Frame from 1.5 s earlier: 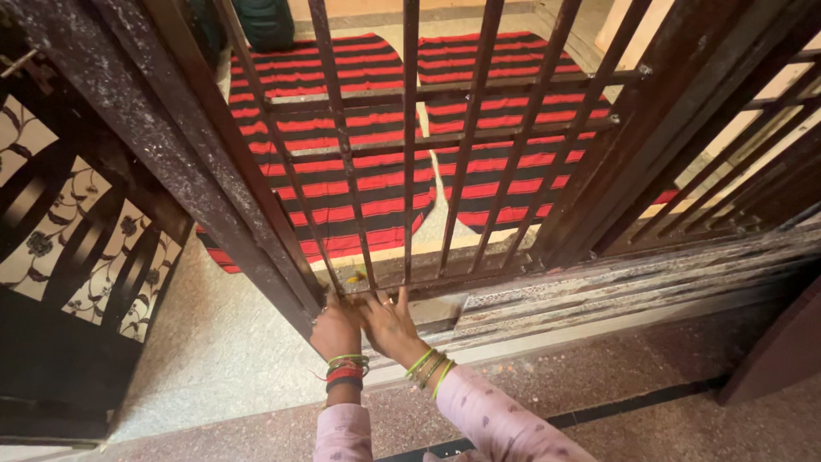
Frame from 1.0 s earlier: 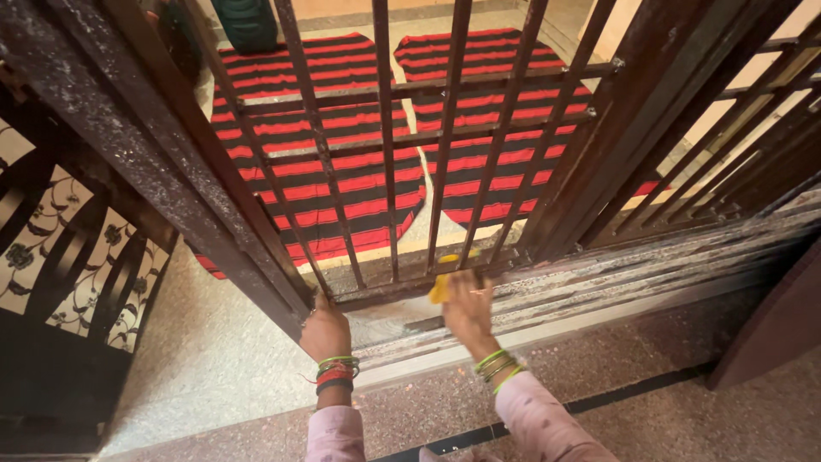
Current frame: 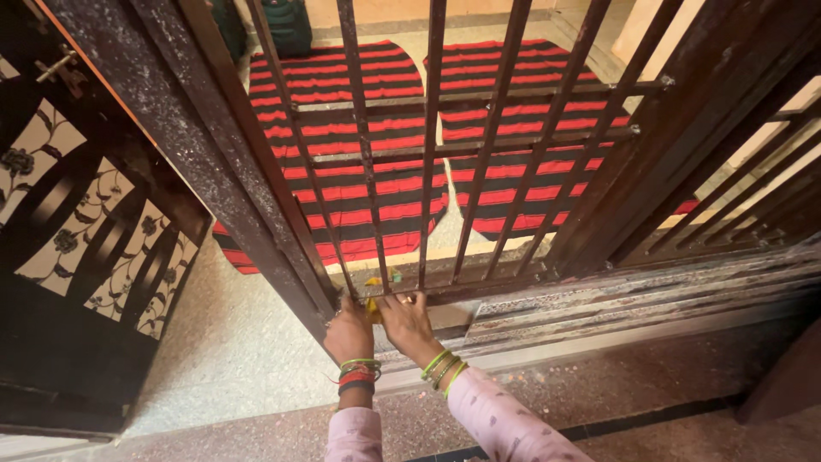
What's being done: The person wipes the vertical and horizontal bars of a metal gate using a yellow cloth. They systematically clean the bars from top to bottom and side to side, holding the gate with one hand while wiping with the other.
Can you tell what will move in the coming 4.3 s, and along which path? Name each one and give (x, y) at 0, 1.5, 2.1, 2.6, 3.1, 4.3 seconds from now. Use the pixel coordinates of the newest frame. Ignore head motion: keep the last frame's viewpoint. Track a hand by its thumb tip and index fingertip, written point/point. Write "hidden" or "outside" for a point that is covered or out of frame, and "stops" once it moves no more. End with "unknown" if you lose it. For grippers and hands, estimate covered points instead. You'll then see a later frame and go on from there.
yellow cloth: (375, 303) (403, 303) (514, 284) (418, 303) (414, 305) (365, 281)
right hand: (385, 312)/(378, 296) (417, 313)/(407, 294) (521, 298)/(523, 278) (434, 311)/(417, 293) (428, 312)/(413, 296) (375, 314)/(364, 310)

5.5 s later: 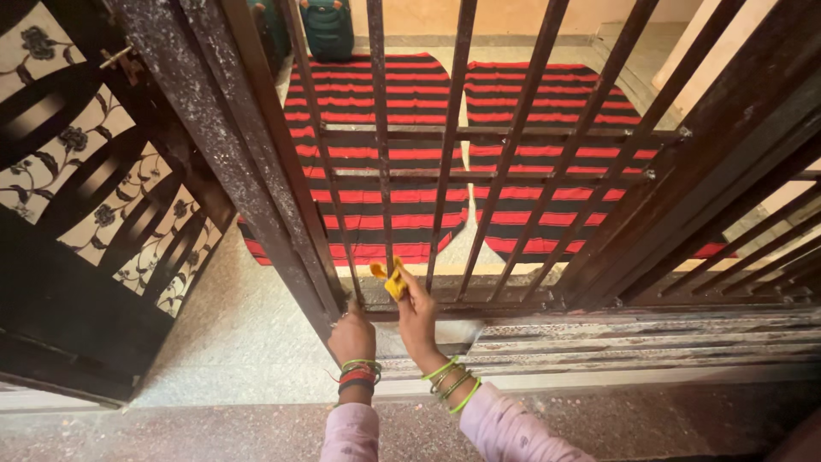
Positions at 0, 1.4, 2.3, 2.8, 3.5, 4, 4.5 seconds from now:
yellow cloth: (393, 278) (382, 287) (378, 251) (370, 271) (384, 273) (380, 291) (369, 207)
right hand: (397, 290)/(399, 264) (387, 294)/(389, 283) (381, 257)/(380, 241) (382, 268)/(376, 261) (396, 275)/(397, 256) (392, 301)/(411, 270) (377, 209)/(391, 192)

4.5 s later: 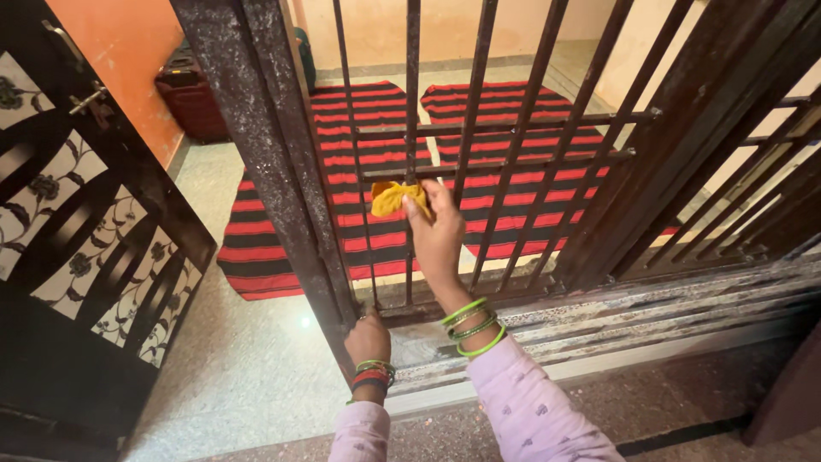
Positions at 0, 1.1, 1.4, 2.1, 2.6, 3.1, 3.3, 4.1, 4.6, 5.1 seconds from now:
yellow cloth: (398, 198) (405, 254) (407, 191) (406, 306) (397, 202) (416, 307) (425, 301) (427, 264) (426, 249) (438, 199)
left hand: (373, 316)/(375, 321) (371, 315)/(373, 322) (371, 316)/(372, 321) (372, 320)/(374, 314) (372, 320)/(373, 324) (373, 318)/(374, 321) (372, 318)/(373, 322) (388, 332)/(371, 312) outside/(467, 450) outside
right hand: (407, 198)/(416, 183) (404, 257)/(411, 241) (408, 194)/(403, 185) (407, 306)/(411, 294) (404, 200)/(407, 186) (419, 307)/(414, 291) (436, 316)/(421, 300) (440, 286)/(429, 274) (432, 274)/(421, 260) (446, 223)/(432, 207)

